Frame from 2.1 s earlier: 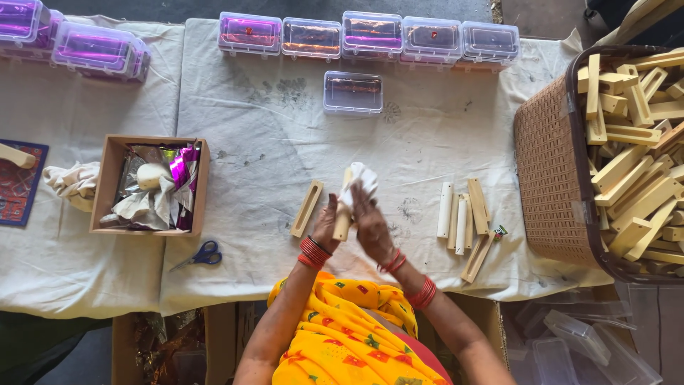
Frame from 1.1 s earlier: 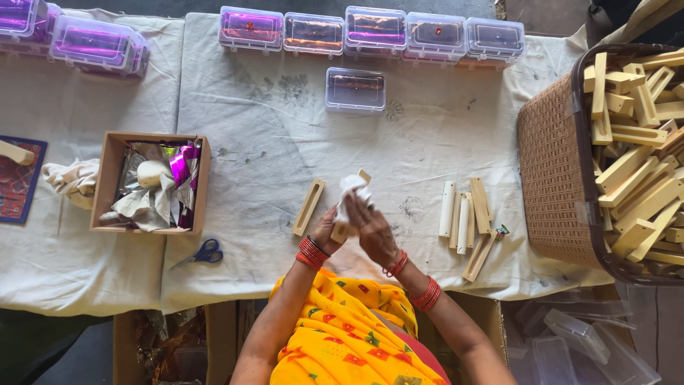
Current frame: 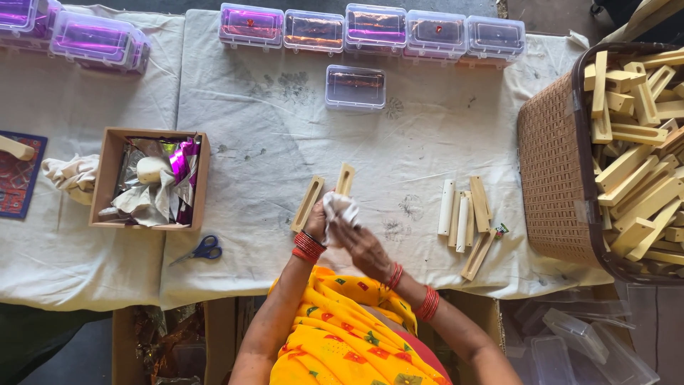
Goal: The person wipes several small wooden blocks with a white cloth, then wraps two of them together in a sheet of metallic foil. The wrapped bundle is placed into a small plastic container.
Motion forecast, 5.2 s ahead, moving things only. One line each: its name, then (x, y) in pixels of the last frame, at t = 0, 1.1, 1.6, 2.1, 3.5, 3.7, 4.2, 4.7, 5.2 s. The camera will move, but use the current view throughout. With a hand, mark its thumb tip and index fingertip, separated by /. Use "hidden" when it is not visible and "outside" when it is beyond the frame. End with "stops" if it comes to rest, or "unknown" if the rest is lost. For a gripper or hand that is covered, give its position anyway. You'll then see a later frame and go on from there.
white wiping cloth: (340, 212) (343, 215) (363, 184) (375, 175) (376, 195) (343, 220) (346, 216) (364, 192) (360, 194)
slotted wooden block: (341, 190) (346, 190) (349, 209) (351, 211) (346, 206) (350, 198) (348, 198) (347, 214) (349, 213)
left hand: (327, 195)/(339, 186) (333, 193)/(344, 184) (343, 198)/(353, 188) (344, 200)/(353, 191) (339, 198)/(350, 188) (338, 197)/(349, 187) (340, 200)/(347, 189) (345, 200)/(353, 193) (344, 201)/(352, 197)
right hand: (349, 236)/(336, 220) (351, 235)/(339, 217) (362, 218)/(353, 197) (371, 202)/(362, 178) (378, 210)/(374, 194) (358, 234)/(348, 223) (357, 233)/(344, 224) (371, 209)/(360, 198) (373, 215)/(360, 206)

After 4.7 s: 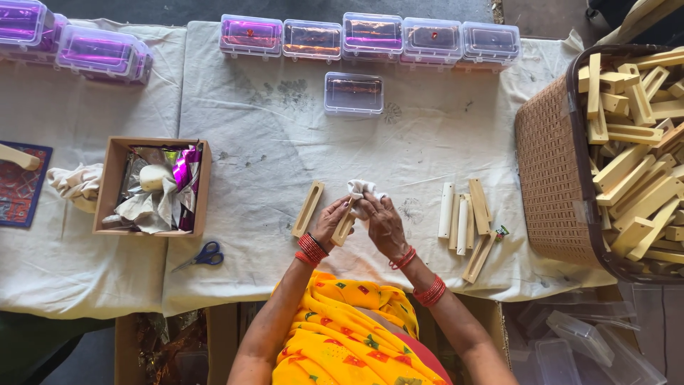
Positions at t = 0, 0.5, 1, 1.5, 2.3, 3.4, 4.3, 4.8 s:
white wiping cloth: (363, 195) (359, 196) (339, 219) (344, 216) (335, 226) (347, 200) (363, 186) (339, 212)
slotted wooden block: (347, 217) (349, 215) (344, 198) (350, 199) (339, 203) (346, 213) (347, 219) (346, 196)
left hand: (345, 203)/(353, 196) (344, 204)/(352, 200) (331, 194)/(345, 187) (338, 203)/(349, 192) (333, 204)/(342, 195) (341, 210)/(348, 202) (343, 209)/(351, 199) (327, 199)/(348, 193)
right hand: (370, 212)/(360, 200) (373, 217)/(359, 208) (355, 241)/(337, 233) (355, 233)/(341, 220) (350, 243)/(337, 228) (359, 229)/(346, 212) (364, 216)/(354, 199) (355, 235)/(338, 218)

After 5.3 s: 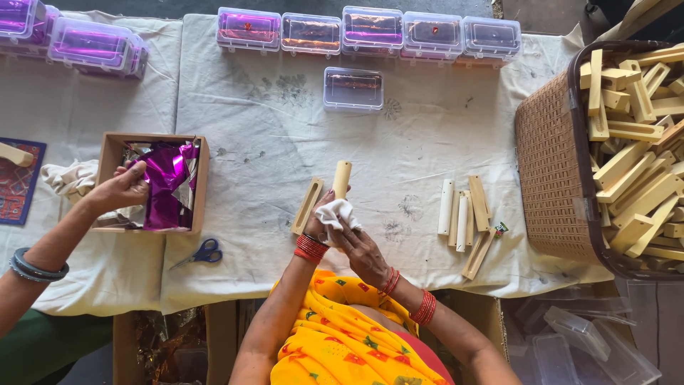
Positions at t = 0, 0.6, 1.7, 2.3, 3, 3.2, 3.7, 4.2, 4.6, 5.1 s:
white wiping cloth: (337, 216) (337, 217) (355, 187) (353, 195) (368, 205) (373, 211) (340, 213) (338, 220) (371, 178) (356, 215)
slotted wooden block: (340, 190) (339, 192) (345, 214) (351, 224) (361, 218) (354, 222) (345, 197) (340, 197) (362, 216) (349, 200)
left hand: (330, 192)/(348, 188) (329, 194)/(341, 191) (340, 197)/(347, 191) (320, 193)/(347, 196) (362, 232)/(363, 213) (361, 227)/(363, 210) (329, 195)/(336, 187) (315, 191)/(338, 190) (355, 213)/(359, 197) (343, 210)/(339, 191)
right hand: (352, 236)/(338, 218) (351, 236)/(338, 218) (366, 218)/(353, 200) (356, 220)/(347, 203) (381, 205)/(367, 197) (373, 204)/(366, 197) (354, 234)/(340, 215) (343, 238)/(335, 216) (371, 204)/(371, 180) (357, 238)/(358, 208)

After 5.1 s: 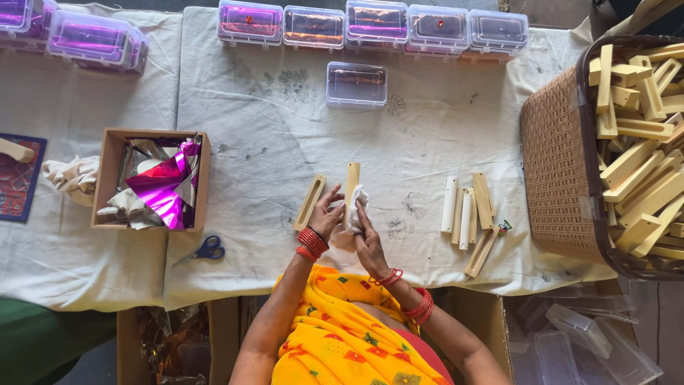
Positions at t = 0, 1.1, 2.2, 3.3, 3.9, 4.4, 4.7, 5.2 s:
white wiping cloth: (358, 210) (398, 222) stops
slotted wooden block: (351, 195) (324, 212) stops
silver and purple foil sheet: hidden hidden hidden (167, 191) (171, 174) (140, 165) (265, 183) (231, 253)
left hand: (344, 204)/(340, 186) (176, 192)/(144, 194) (179, 201)/(175, 199) (189, 188)/(176, 212) (200, 186)/(188, 199) (179, 164)/(170, 188) (289, 198)/(292, 198) (273, 234)/(267, 246)
right hand: (358, 233)/(360, 203) (423, 235)/(426, 219) (417, 237)/(423, 225) (418, 237)/(425, 221) (363, 219)/(354, 202) (362, 224)/(352, 207) (357, 222)/(347, 204) (316, 228)/(291, 208)

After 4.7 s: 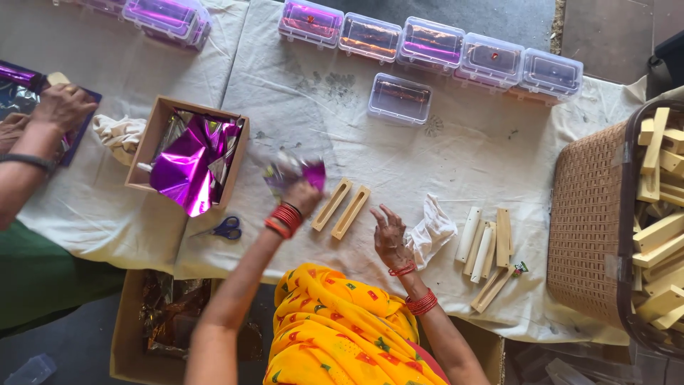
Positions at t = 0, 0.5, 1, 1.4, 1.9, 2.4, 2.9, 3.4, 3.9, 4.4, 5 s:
slotted wooden block: (351, 213) (347, 211) (418, 213) (446, 219) stops
slotted wooden block: (331, 205) (330, 207) (408, 208) (437, 225) (437, 225) (437, 225) (437, 225) (437, 225) (438, 220) (382, 206) (390, 183)
silver and purple foil sheet: (296, 174) (253, 235) (338, 206) (361, 223) (365, 213) (374, 228) (372, 229) (370, 223) (372, 225) (368, 226) (377, 223)
left hand: (316, 192)/(319, 193) (295, 224)/(287, 236) (357, 230)/(359, 228) (366, 261)/(371, 258) (372, 278)/(357, 266) (377, 222)/(387, 203) (373, 208)/(378, 204) (379, 207)/(394, 191) (375, 206)/(391, 191) (373, 202)/(392, 194) (391, 189)/(389, 187)
right hand: (380, 228)/(374, 208) (338, 226)/(317, 203) (406, 219)/(417, 200) (392, 207)/(403, 187) (395, 197)/(396, 194) (401, 197)/(401, 191) (387, 222)/(383, 202) (361, 262)/(366, 236) (438, 236)/(445, 224) (380, 216)/(385, 209) (381, 192)/(383, 186)

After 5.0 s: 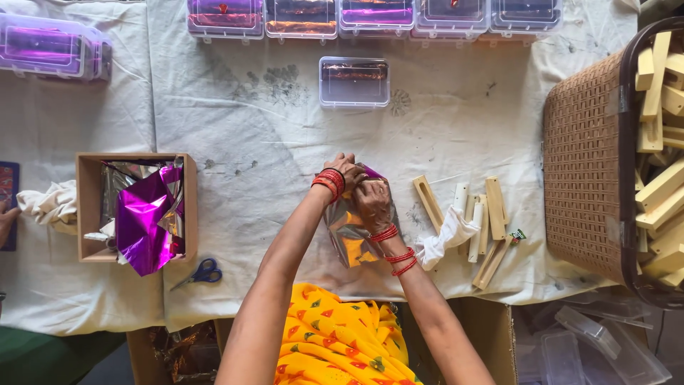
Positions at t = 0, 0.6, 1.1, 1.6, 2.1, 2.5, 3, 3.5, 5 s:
slotted wooden block: (429, 203) (429, 203) (429, 203) (429, 203) (429, 203) (429, 203) (429, 203) (417, 191) (355, 188)
slotted wooden block: (360, 184) (349, 186) (347, 186) (349, 187) (348, 187) (348, 190) (353, 191) stops
left hand: (365, 178)/(364, 174) (359, 217)/(364, 194) (326, 243)/(341, 240) (344, 270)/(356, 257) (334, 273)/(346, 265) (337, 272)/(347, 262) (339, 270)/(348, 260) (343, 231)/(344, 207) (326, 194)/(334, 176)
right hand: (354, 192)/(354, 185) (361, 192)/(355, 183) (364, 190)/(354, 184) (362, 190)/(355, 185) (356, 193)/(353, 186) (357, 194)/(353, 189) (385, 191)/(389, 176) (415, 209)/(416, 200) (379, 202)/(375, 181)

